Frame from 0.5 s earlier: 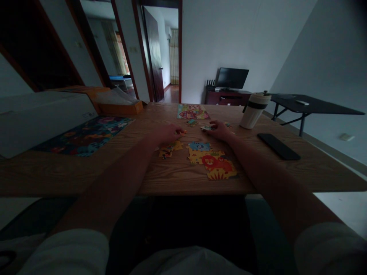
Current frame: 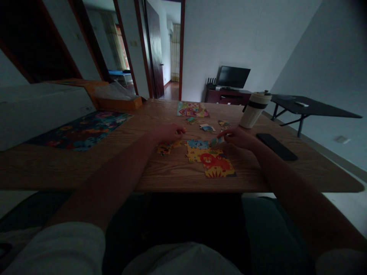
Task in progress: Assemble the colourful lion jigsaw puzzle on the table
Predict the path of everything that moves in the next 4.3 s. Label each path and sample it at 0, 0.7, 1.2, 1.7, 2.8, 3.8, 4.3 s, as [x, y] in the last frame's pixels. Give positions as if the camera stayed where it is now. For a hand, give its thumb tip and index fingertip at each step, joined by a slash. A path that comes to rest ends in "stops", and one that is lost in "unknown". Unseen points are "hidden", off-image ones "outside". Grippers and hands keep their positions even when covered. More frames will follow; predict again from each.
right hand: [224, 139]/[217, 138] [219, 143]/[214, 141] [221, 141]/[215, 140] [216, 144]/[214, 142] [211, 140]/[213, 141] [221, 149]/[217, 141] [223, 134]/[219, 130]

